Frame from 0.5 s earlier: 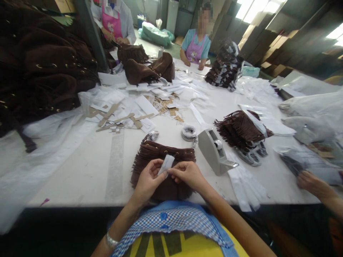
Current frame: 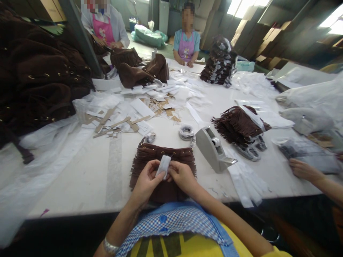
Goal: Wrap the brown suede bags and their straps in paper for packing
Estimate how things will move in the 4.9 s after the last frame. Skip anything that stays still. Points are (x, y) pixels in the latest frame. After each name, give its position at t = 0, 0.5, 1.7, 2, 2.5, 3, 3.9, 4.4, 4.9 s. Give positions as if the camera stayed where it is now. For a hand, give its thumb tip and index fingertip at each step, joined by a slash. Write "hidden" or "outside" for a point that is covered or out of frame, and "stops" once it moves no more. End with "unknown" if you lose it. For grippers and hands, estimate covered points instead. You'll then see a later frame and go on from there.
brown fringed suede bag: (163, 175) (163, 175) (165, 176) (164, 167) (165, 167) (166, 167) (167, 167) (166, 166) (169, 168)
paper-wrapped tassel: (163, 167) (166, 166) (171, 167) (175, 160) stops
coiled paper-wrapped strap: (186, 132) (186, 132) (186, 132) (187, 132) (181, 148) (180, 155) (181, 156) (180, 155) hidden
left hand: (166, 172)/(162, 164) (168, 171)/(163, 165) (164, 168)/(167, 162) (186, 128)/(192, 126) (180, 142)/(176, 142) (178, 153)/(169, 155) (183, 154)/(181, 159) (177, 150)/(182, 148) unknown
right hand: (166, 170)/(163, 169) (170, 168)/(165, 160) (172, 160)/(173, 156) (172, 161)/(173, 158) (179, 160)/(179, 157) (182, 159)/(182, 158) (182, 155)/(181, 154) (188, 157)/(185, 155) (184, 159)/(185, 147)

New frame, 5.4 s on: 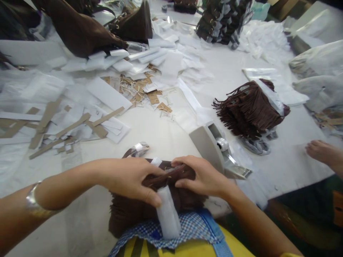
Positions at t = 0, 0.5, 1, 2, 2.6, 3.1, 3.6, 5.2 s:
brown fringed suede bag: (158, 198) (156, 201) (155, 202) (154, 207) (144, 197) (148, 190) (144, 188) (149, 208)
paper-wrapped tassel: (168, 212) (156, 202) stops
left hand: (161, 194)/(162, 190) (151, 175)/(157, 163) (166, 233)/(181, 225) (173, 229)/(181, 213) (160, 214)/(164, 198) unknown
right hand: (178, 184)/(173, 163) (175, 187)/(170, 172) (173, 189)/(166, 175) (172, 184)/(167, 167) (161, 196)/(157, 173) (164, 194)/(160, 173) (166, 194)/(161, 179) (239, 173)/(241, 171)

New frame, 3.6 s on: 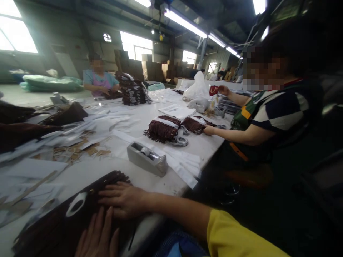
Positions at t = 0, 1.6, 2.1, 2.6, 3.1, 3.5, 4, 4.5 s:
brown fringed suede bag: (80, 218) (85, 233) stops
long white paper strip: hidden (183, 166) (171, 142) (110, 190) (111, 198) (103, 202) (95, 204) (85, 204)
left hand: (117, 228)/(113, 210) (109, 231)/(100, 209) unknown
right hand: (111, 214)/(103, 202) (175, 163)/(176, 161) (175, 141)/(174, 134) (106, 198)/(103, 186) (95, 216)/(96, 195) (85, 205)/(84, 198) (68, 203)/(78, 181) (59, 188)/(57, 170)

